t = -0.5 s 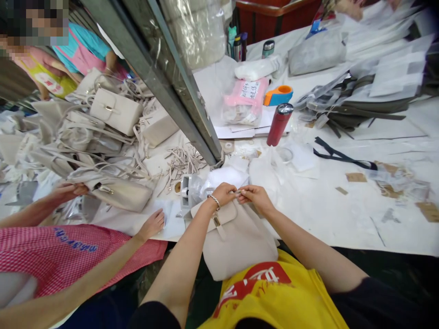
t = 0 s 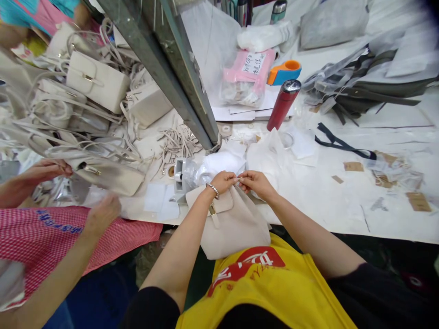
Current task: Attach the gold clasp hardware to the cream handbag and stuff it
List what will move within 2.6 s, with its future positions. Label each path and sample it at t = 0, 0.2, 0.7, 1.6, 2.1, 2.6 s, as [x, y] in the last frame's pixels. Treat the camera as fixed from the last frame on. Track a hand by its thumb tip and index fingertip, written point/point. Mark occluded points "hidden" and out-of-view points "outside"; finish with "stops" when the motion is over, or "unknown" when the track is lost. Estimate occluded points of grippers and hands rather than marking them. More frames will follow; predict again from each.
right hand: [240, 180]/[239, 178] [239, 182]/[239, 180] [241, 183]/[239, 181] [240, 182]/[240, 188] [244, 180]/[243, 183] [271, 195]/[271, 198]

